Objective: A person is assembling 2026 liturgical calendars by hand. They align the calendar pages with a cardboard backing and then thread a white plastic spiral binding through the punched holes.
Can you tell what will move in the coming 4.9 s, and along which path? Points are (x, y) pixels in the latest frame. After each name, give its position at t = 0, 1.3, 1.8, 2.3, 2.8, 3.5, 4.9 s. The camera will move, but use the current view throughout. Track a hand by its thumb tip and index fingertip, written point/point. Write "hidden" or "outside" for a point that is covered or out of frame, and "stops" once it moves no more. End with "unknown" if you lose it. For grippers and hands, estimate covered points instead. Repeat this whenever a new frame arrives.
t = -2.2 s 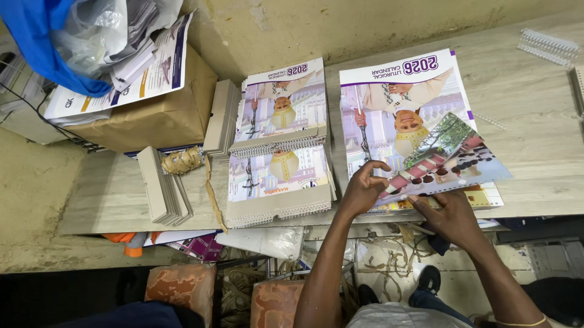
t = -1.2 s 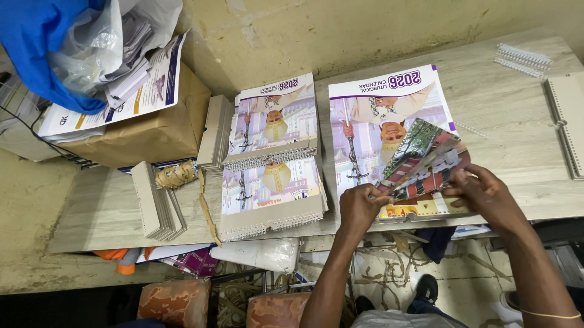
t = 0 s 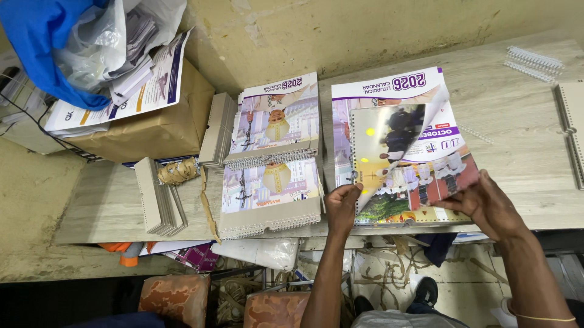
2026 liturgical calendar page set: (398, 146) (398, 146) (397, 147) (404, 149) (409, 149) (433, 58) (410, 161)
left hand: (360, 186)/(361, 184) (369, 191)/(365, 189) (386, 203)/(389, 198) (393, 193)/(383, 203) (394, 203)/(384, 206) (351, 123)/(354, 125) (355, 242)/(356, 253)
right hand: (480, 170)/(443, 162) (428, 214)/(418, 210) (417, 182)/(416, 177) (494, 157)/(460, 168) (471, 107)/(440, 133) (511, 104)/(504, 103) (472, 172)/(457, 182)

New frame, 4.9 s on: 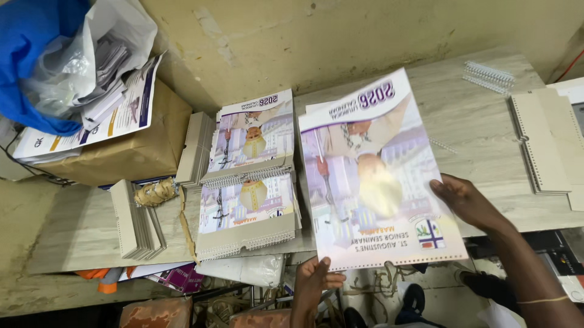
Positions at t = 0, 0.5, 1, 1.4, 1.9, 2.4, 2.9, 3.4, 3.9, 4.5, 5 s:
2026 liturgical calendar page set: (376, 175) (367, 186) (369, 183) (363, 181) (365, 182) (367, 176) (366, 172) (363, 176) stops
punched cardboard strip: (538, 141) (530, 139) (440, 166) (403, 227) (386, 239) (383, 239) (385, 230) (378, 236) (376, 239) (376, 236) (375, 234)
white spiral binding: (443, 147) (443, 147) (443, 147) (443, 147) (443, 147) (443, 147) (435, 120) (340, 265) (341, 264) (341, 262) (345, 258)
left hand: (329, 258)/(331, 268) (322, 256)/(325, 263) (330, 254)/(334, 262) (329, 257)/(336, 255) (319, 259)/(329, 259) (323, 259)/(329, 260) (320, 256)/(326, 256) (321, 258)/(328, 259) (321, 256)/(328, 258) (331, 259)/(332, 254) (330, 257)/(332, 253)
right hand: (432, 184)/(421, 193) (542, 196)/(533, 169) (516, 197)/(497, 181) (482, 235)/(471, 229) (470, 229)/(459, 226) (461, 201)/(454, 191) (445, 125)/(442, 123) (342, 266)/(339, 265) (337, 265)/(340, 264) (329, 280)/(361, 292) (344, 255)/(346, 268)

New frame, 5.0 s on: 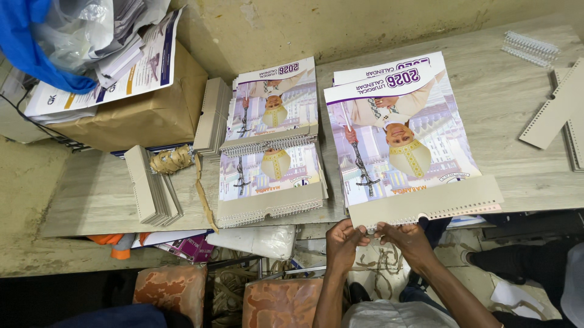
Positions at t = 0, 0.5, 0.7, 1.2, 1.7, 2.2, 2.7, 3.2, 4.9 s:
2026 liturgical calendar page set: (401, 146) (401, 144) (400, 147) (394, 145) (394, 145) (393, 146) (392, 145) (393, 146) (384, 156)
punched cardboard strip: (424, 201) (427, 205) (427, 203) (427, 200) (429, 201) (430, 199) (425, 200) (424, 200) (408, 222)
white spiral binding: (379, 228) (382, 227) (383, 226) (384, 224) (384, 225) (390, 223) (386, 226) (383, 223) (367, 240)
bunch of white spiral bindings: (530, 49) (530, 49) (530, 49) (530, 49) (530, 49) (530, 49) (530, 49) (530, 49) (466, 97)
left hand: (364, 226)/(364, 223) (365, 225)/(365, 224) (368, 223)/(370, 229) (367, 220)/(370, 227) (372, 228)/(371, 228) (377, 228)/(377, 225) (370, 226)/(371, 227) (369, 218)/(368, 225) (369, 230)/(368, 249)
right hand: (379, 225)/(380, 237) (395, 222)/(392, 230) (398, 220)/(407, 227) (409, 211)/(408, 223) (410, 218)/(411, 217) (392, 227)/(392, 228) (413, 221)/(418, 219) (408, 216)/(408, 215) (468, 112)/(474, 93)

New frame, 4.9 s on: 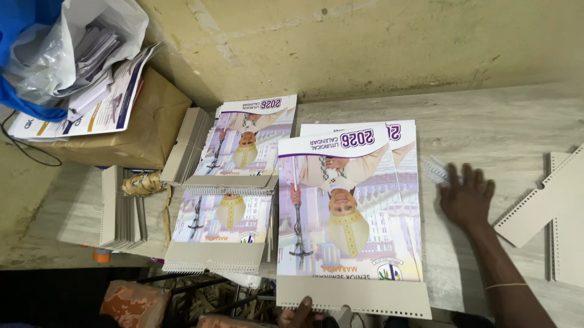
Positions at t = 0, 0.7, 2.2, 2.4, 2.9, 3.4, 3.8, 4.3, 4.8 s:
2026 liturgical calendar page set: (343, 217) (344, 214) (337, 221) (337, 223) (335, 228) (335, 229) (337, 227) (346, 223) (340, 231)
punched cardboard strip: (352, 296) (352, 292) (343, 297) (347, 296) (343, 303) (346, 300) (343, 299) (346, 296) (342, 306)
white spiral binding: (438, 171) (432, 196) (371, 321) (369, 325) (370, 326) (382, 321) (382, 323) (382, 318) outside
bunch of white spiral bindings: (436, 170) (465, 171) stops
left hand: (310, 297)/(303, 320) (308, 295)/(307, 314) (343, 304)/(357, 311) (343, 304)/(358, 313) (340, 304)/(357, 310) (355, 322)/(356, 322) (358, 322)/outside (360, 317)/(364, 320) (343, 321)/(356, 323)
right hand: (440, 184)/(451, 163) (430, 204)/(442, 203) (380, 326)/(361, 311) outside outside/(350, 323) outside (370, 317)/(364, 325) (406, 312)/(401, 320) (404, 322)/outside

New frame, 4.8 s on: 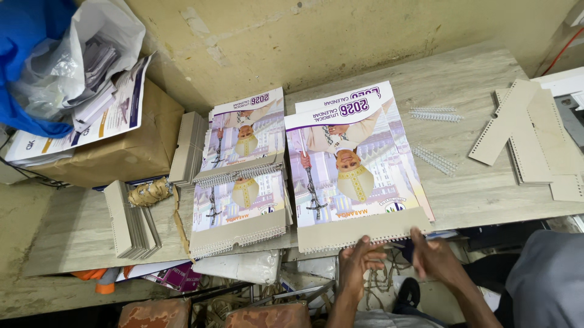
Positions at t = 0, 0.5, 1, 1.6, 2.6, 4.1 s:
2026 liturgical calendar page set: (349, 169) (345, 162) (350, 178) (349, 186) (218, 111) (242, 134)
punched cardboard strip: (364, 230) (345, 189) (353, 236) (360, 252) (205, 132) (234, 168)
white spiral binding: (328, 248) (324, 249) (319, 250) (320, 268) (158, 159) (213, 179)
white spiral binding: (394, 239) (388, 238) (381, 237) (392, 265) (250, 137) (256, 168)
left hand: (368, 238)/(378, 243) (371, 242)/(377, 242) (335, 240)/(349, 241) (318, 269)/(315, 272) (143, 151)/(157, 161) (389, 227)/(371, 214)
right hand: (416, 228)/(420, 269) (390, 189)/(386, 178) (389, 232)/(376, 235) (403, 260)/(397, 263) (254, 134)/(251, 149) (366, 257)/(358, 259)

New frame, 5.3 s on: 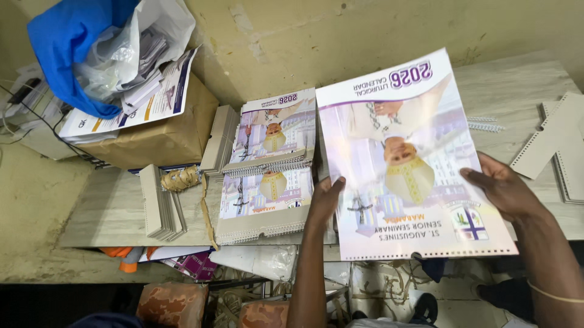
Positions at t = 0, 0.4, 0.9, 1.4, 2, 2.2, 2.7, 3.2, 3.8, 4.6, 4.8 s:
2026 liturgical calendar page set: (406, 159) (403, 185) (398, 195) (398, 196) (401, 194) (395, 195) (404, 188) stops
punched cardboard strip: (547, 135) (547, 135) (549, 136) (549, 133) (552, 126) (551, 110) (428, 242) (420, 251) stops
white spiral binding: (474, 169) (474, 169) (474, 169) (474, 169) (474, 169) (474, 169) (474, 169) (474, 169) (476, 172) (526, 155) (532, 147)
left hand: (343, 177)/(345, 173) (354, 265)/(356, 261) (352, 267)/(349, 259) (352, 269)/(349, 262) (352, 267)/(356, 263) (351, 265)/(354, 263) (358, 263)/(364, 260) (346, 260)/(355, 261) (350, 262)/(354, 259) (348, 263)/(348, 260) (347, 263)/(346, 258)
right hand: (462, 177)/(452, 160) (454, 196)/(445, 181) (521, 185)/(525, 170) (528, 163)/(534, 174) (517, 157)/(551, 175) (564, 151)/(554, 147) (496, 226)/(483, 224) (489, 232)/(476, 232) (487, 186)/(480, 177) (538, 164)/(532, 168) (537, 161)/(533, 158)

